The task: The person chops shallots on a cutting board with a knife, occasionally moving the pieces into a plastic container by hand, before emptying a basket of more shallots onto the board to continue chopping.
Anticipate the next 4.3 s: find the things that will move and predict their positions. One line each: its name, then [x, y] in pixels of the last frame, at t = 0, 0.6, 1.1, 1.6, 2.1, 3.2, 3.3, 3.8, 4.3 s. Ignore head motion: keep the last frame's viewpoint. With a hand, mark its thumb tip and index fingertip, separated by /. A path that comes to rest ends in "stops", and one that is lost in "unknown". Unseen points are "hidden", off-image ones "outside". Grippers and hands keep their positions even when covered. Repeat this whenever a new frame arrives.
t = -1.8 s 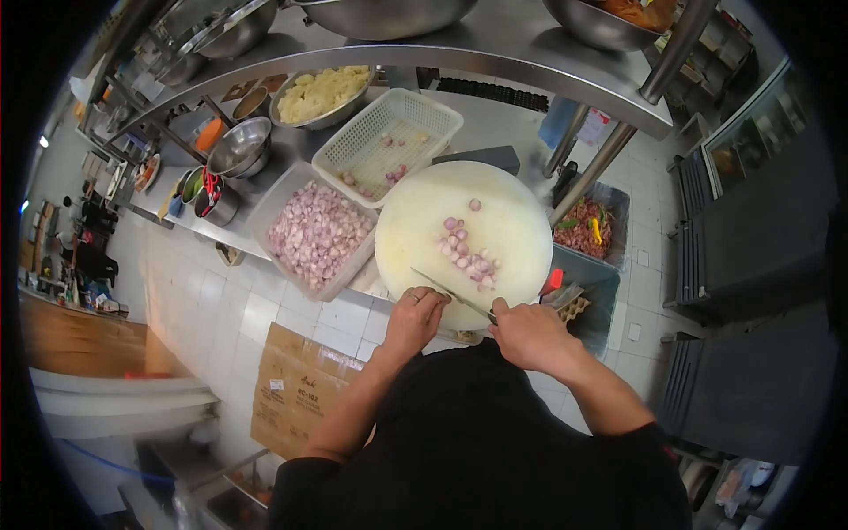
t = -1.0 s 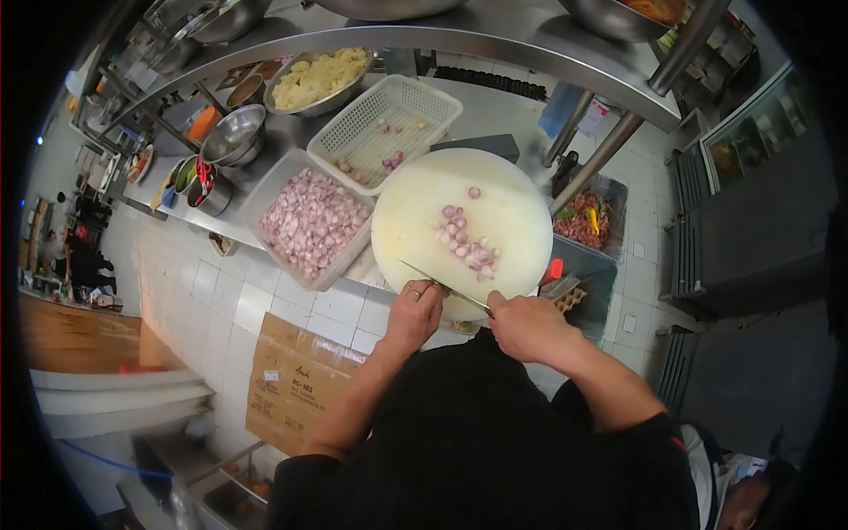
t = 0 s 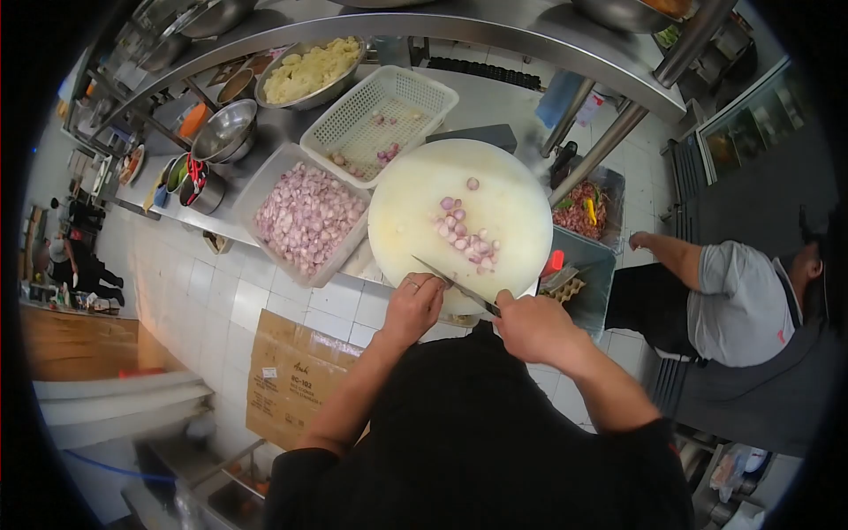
chef's knife with black handle: [466, 291] [460, 292] [470, 285] [506, 270] [480, 293] [466, 296] [452, 308] [464, 263] [446, 273]
left hand: [438, 290]/[440, 283] [438, 290]/[440, 283] [438, 291]/[438, 281] [477, 286]/[476, 272] [434, 289]/[437, 286] [431, 213]/[429, 200] [446, 205]/[450, 188] [431, 277]/[431, 268] [426, 280]/[425, 270]
right hand: [502, 321]/[512, 311] [510, 327]/[511, 317] [504, 319]/[515, 309] [535, 305]/[548, 298] [515, 327]/[526, 316] [492, 315]/[505, 307] [480, 326]/[491, 316] [497, 294]/[508, 284] [482, 303]/[495, 295]

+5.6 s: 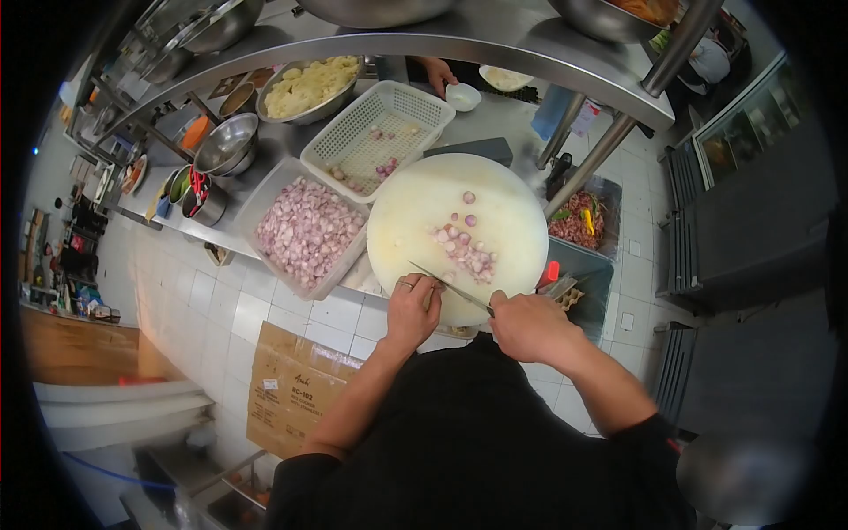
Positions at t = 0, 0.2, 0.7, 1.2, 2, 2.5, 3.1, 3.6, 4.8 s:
chef's knife with black handle: [460, 293] [459, 292] [477, 276] [465, 291] [460, 297] [467, 292] [483, 273] [454, 295] [456, 292]
left hand: [435, 290]/[436, 286] [434, 291]/[435, 287] [438, 287]/[436, 279] [435, 293]/[440, 286] [433, 296]/[439, 288] [428, 285]/[428, 280] [441, 269]/[439, 258] [425, 295]/[424, 292] [433, 294]/[435, 289]
right hand: [494, 322]/[508, 312] [494, 322]/[507, 312] [503, 306]/[518, 298] [497, 317]/[512, 309] [491, 319]/[506, 313] [498, 312]/[508, 308] [506, 297]/[516, 294] [487, 317]/[497, 309] [497, 323]/[504, 314]

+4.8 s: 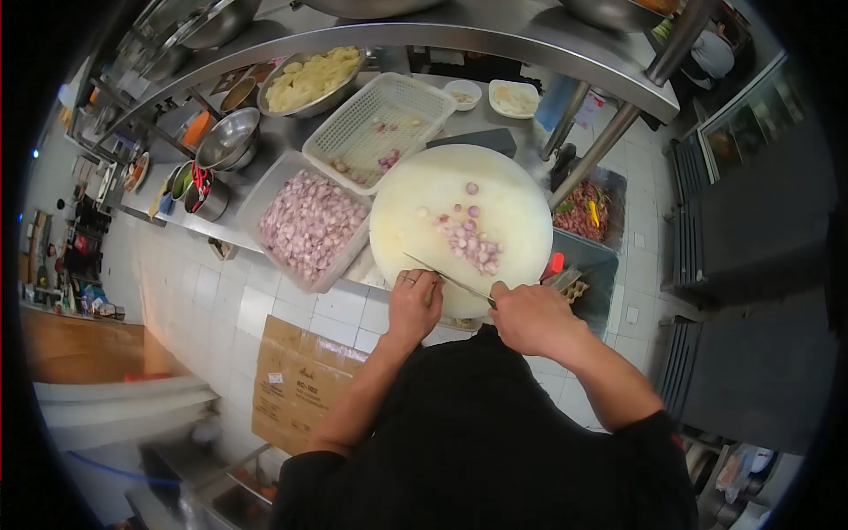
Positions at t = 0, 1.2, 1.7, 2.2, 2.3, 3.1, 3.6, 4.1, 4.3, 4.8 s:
chef's knife with black handle: [458, 284] [448, 289] [449, 289] [452, 310] [462, 292] [453, 280] [478, 266] [467, 289] stops
left hand: [436, 286]/[437, 281] [432, 292]/[430, 288] [431, 292]/[430, 286] [475, 190]/[474, 174] [471, 186]/[468, 171] [432, 282]/[432, 276] [444, 277]/[446, 267] [440, 285]/[439, 279] stops
right hand: [500, 315]/[508, 306] [485, 315]/[500, 300] [480, 314]/[494, 300] [472, 318]/[490, 315] [486, 301]/[503, 303] [489, 307]/[503, 297] [507, 289]/[521, 282] [499, 308]/[516, 299] [494, 310]/[511, 299] [492, 309]/[510, 295]

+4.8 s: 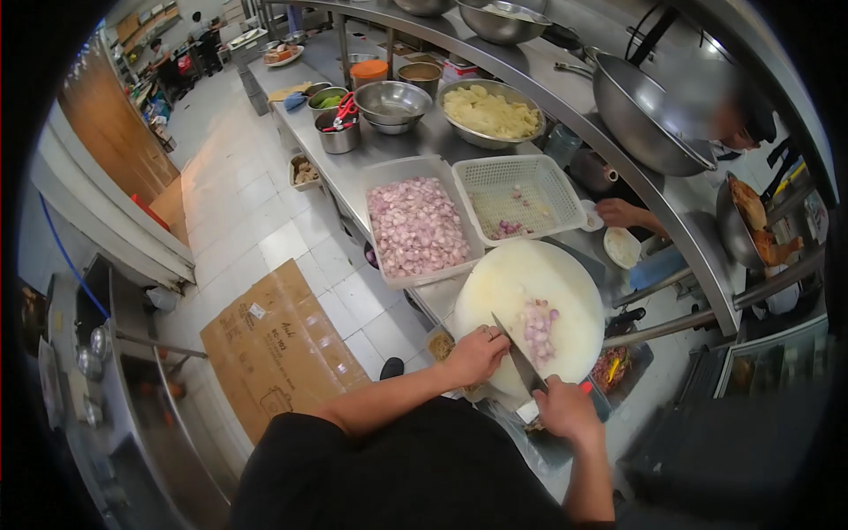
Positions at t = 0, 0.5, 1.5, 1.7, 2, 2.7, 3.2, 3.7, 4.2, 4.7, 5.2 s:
chef's knife with black handle: [525, 364] [541, 352] [527, 362] [525, 364] [525, 364] [513, 380] [534, 354] stops
left hand: [502, 352]/[504, 348] [508, 349]/[508, 340] [506, 351]/[511, 346] [505, 351]/[510, 346] [504, 351]/[509, 347] [558, 308]/[562, 301] [507, 343]/[508, 340] stops
right hand: [538, 394]/[552, 392] [551, 385]/[561, 387] [541, 392]/[550, 393] [539, 390]/[548, 393] [538, 391]/[548, 393] [528, 397]/[536, 405] [546, 383]/[556, 382] [541, 380]/[550, 378] [547, 378]/[556, 376] [544, 384]/[552, 381] [544, 383]/[550, 381]

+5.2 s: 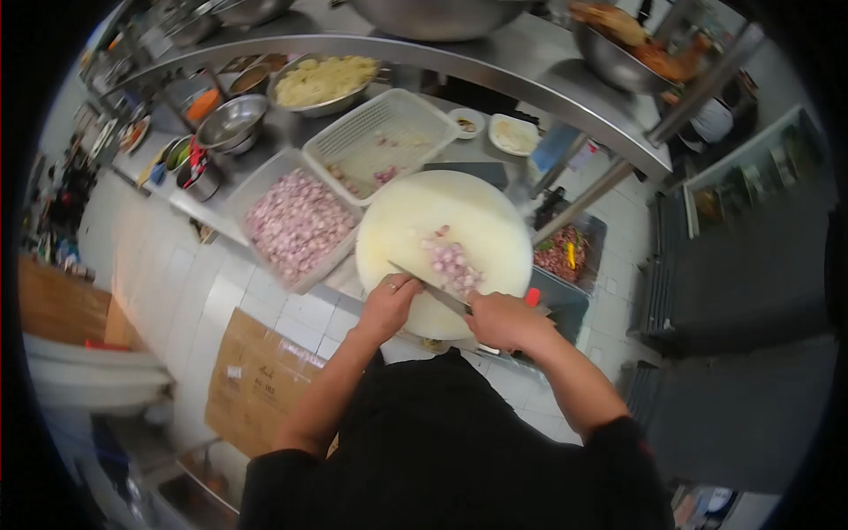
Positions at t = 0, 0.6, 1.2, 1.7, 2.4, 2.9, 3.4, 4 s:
chef's knife with black handle: [443, 297] [442, 293] [437, 297] [438, 299] [439, 325] [463, 281] [437, 290] [463, 281]
left hand: [413, 291]/[419, 285] [411, 294]/[417, 287] [411, 295]/[414, 287] [406, 295]/[410, 288] [462, 241]/[459, 232] [420, 286]/[416, 280] [409, 291]/[412, 286] [424, 290]/[428, 284]
right hand: [470, 319]/[480, 311] [479, 320]/[479, 315] [465, 324]/[474, 318] [466, 320]/[475, 315] [458, 337]/[468, 341] [486, 306]/[495, 300] [472, 321]/[479, 312] [485, 310]/[494, 304]

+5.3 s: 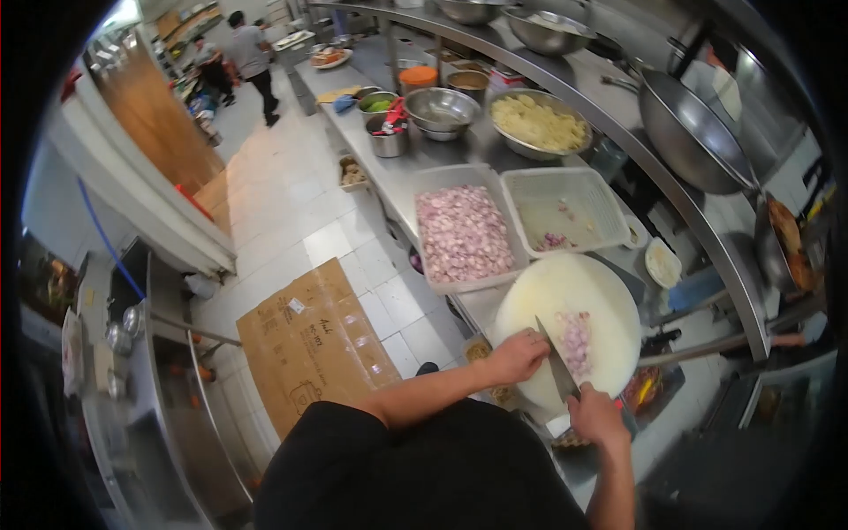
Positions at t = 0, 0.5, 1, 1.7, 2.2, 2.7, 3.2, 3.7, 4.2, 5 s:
chef's knife with black handle: [560, 371] [564, 368] [569, 367] [608, 370] [578, 350] [501, 272] [579, 327] [589, 325] [619, 336] [607, 372]
white perforated plastic basket: [564, 209] [564, 209] [564, 209] [564, 209] [564, 209] [564, 209] [564, 211] [560, 216] [558, 190] [564, 281]
pile of chopped shallots: [576, 342] [576, 342] [576, 342] [576, 342] [571, 348] [460, 243] hidden hidden hidden hidden
left hand: [541, 357]/[544, 353] [541, 355]/[546, 354] [537, 351]/[542, 335] [554, 375]/[559, 300] [583, 356]/[584, 328] [479, 233]/[471, 218] [541, 209]/[538, 198] [526, 169]/[522, 166] [523, 139]/[521, 136] [500, 303]/[494, 275]
right hand: [570, 402]/[583, 399] [573, 398]/[582, 397] [581, 393]/[588, 394] [608, 402]/[613, 403] [565, 381]/[564, 389] [498, 305]/[501, 314] [563, 363]/[561, 360] [568, 360]/[567, 358] [597, 370]/[616, 355] [576, 344]/[567, 335]

